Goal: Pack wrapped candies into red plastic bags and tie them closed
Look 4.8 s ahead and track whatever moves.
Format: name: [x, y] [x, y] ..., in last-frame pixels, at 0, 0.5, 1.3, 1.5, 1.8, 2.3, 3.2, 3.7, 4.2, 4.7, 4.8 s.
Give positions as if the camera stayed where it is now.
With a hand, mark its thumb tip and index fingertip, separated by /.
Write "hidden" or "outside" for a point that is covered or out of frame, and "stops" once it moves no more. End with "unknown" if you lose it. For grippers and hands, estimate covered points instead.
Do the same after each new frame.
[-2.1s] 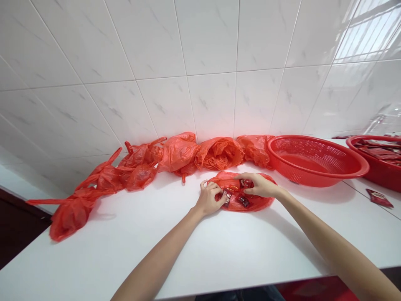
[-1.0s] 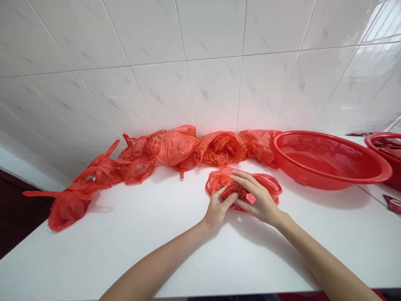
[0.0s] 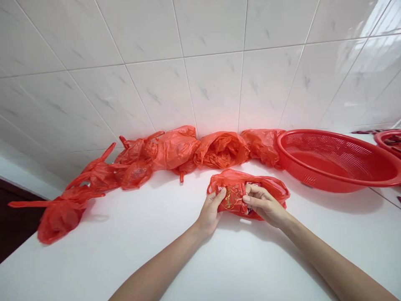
red plastic bag: [248, 194] [248, 194] [248, 194] [248, 194] [248, 194] [248, 194] [249, 199] [244, 195] [245, 195] [242, 172] [233, 172]
red packet with gold print: [233, 197] [233, 199] [230, 195] [232, 196] [251, 177] [241, 194] [250, 202] [251, 195] hidden hidden hidden
small dark wrapped candy: hidden hidden hidden hidden [234, 194] [226, 194] [232, 194] [236, 194] hidden hidden hidden
left hand: [227, 187]/[236, 193] [228, 191]/[237, 193] [222, 184]/[229, 189] [223, 186]/[229, 188] [227, 195]/[229, 190] [219, 208]/[228, 186] [233, 199]/[240, 191] [219, 193]/[226, 180] [201, 186]/[213, 175] [187, 110]/[195, 111] [205, 97]/[209, 89]
right hand: [242, 197]/[249, 201] [241, 197]/[242, 204] [239, 200]/[242, 214] [243, 195]/[245, 207] [257, 182]/[254, 191] [249, 197]/[255, 197] [243, 214]/[241, 199] [253, 184]/[251, 177] [275, 190]/[284, 193] [298, 111]/[294, 116] [277, 103]/[276, 108]

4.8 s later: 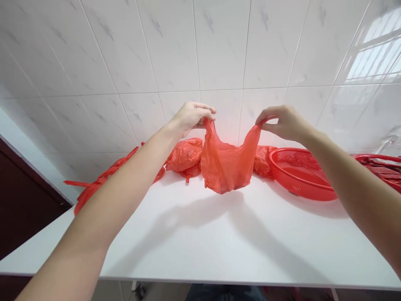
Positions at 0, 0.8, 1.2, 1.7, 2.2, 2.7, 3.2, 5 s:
red plastic bag: [228, 166] [234, 180] [236, 177] [240, 185] [240, 178] [244, 186] [244, 184] [244, 194]
left hand: [213, 119]/[216, 115] [234, 132]/[235, 128] [207, 139]/[212, 135] [215, 159]/[210, 143] [217, 151]/[212, 156] [212, 156]/[209, 152] [225, 205]/[223, 190] unknown
right hand: [258, 125]/[257, 128] [246, 146]/[241, 149] [268, 132]/[253, 138] [260, 173]/[255, 159] [264, 151]/[257, 154] [266, 160]/[260, 163] [259, 186]/[259, 187] [265, 188]/[258, 165]

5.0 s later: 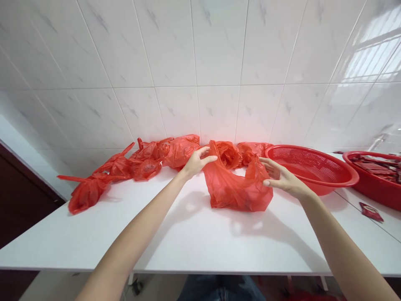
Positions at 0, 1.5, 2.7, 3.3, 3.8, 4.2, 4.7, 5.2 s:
red plastic bag: [238, 187] [236, 184] [233, 182] [232, 185] [227, 184] [226, 185] [221, 183] [227, 193]
right hand: [260, 182]/[253, 160] [256, 150]/[255, 156] [233, 147]/[238, 158] [235, 162]/[233, 163] [229, 159]/[229, 158] [238, 165]/[238, 168] [236, 152]/[234, 155] [225, 155]/[226, 152]

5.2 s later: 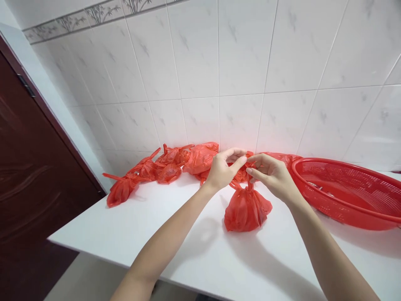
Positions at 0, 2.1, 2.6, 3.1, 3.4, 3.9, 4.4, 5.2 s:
red plastic bag: [247, 209] [140, 185] stops
red plastic bag: hidden hidden hidden [239, 167] [241, 159] [229, 160] [237, 154] [240, 195]
left hand: [245, 158]/[245, 156] [153, 172]/[141, 174] [202, 166]/[200, 163] [242, 169]/[244, 165] [234, 151]/[232, 147] [214, 147]/[213, 143] [216, 148]/[201, 127] [225, 158]/[225, 155]
right hand: [246, 168]/[247, 165] [262, 229]/[284, 248] unknown

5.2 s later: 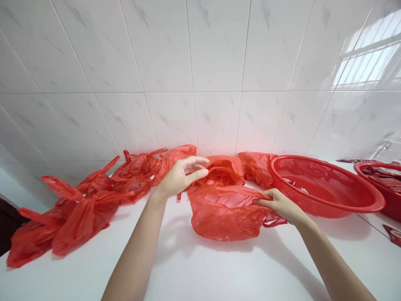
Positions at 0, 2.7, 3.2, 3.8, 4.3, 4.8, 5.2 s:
red plastic bag: [227, 212] [241, 221] [238, 228] [241, 223] stops
handful of red and white wrapped candies: [296, 186] [296, 186] [292, 183] [288, 180] [292, 176] [301, 159] [237, 196]
left hand: [207, 169]/[207, 164] [219, 215]/[232, 214] [210, 223]/[214, 206] [218, 223]/[221, 209] [215, 221]/[220, 208] [213, 219]/[217, 204] [206, 216]/[217, 214]
right hand: [250, 200]/[264, 209] [325, 197]/[306, 171] [294, 195]/[280, 176] [289, 188]/[278, 186] [294, 182]/[287, 180] [296, 163]/[295, 162] [248, 203]/[236, 197]

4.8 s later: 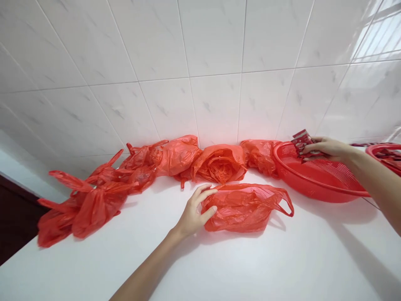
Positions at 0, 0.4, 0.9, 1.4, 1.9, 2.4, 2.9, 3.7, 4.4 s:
handful of red and white wrapped candies: [305, 145] [235, 184] [222, 207] stops
left hand: [214, 207]/[217, 193] [207, 204]/[218, 202] [203, 208]/[214, 193] [204, 204]/[207, 189] [219, 213]/[221, 200] [218, 215]/[223, 205] [220, 216]/[224, 207] [217, 214]/[220, 202] [219, 215]/[218, 200]
right hand: [300, 149]/[298, 148] [247, 191]/[235, 185] [235, 199]/[218, 192] [237, 200]/[225, 192] [243, 209]/[236, 205] [241, 205]/[237, 206] [243, 201]/[237, 200] [238, 208]/[231, 207] [238, 212]/[230, 205]

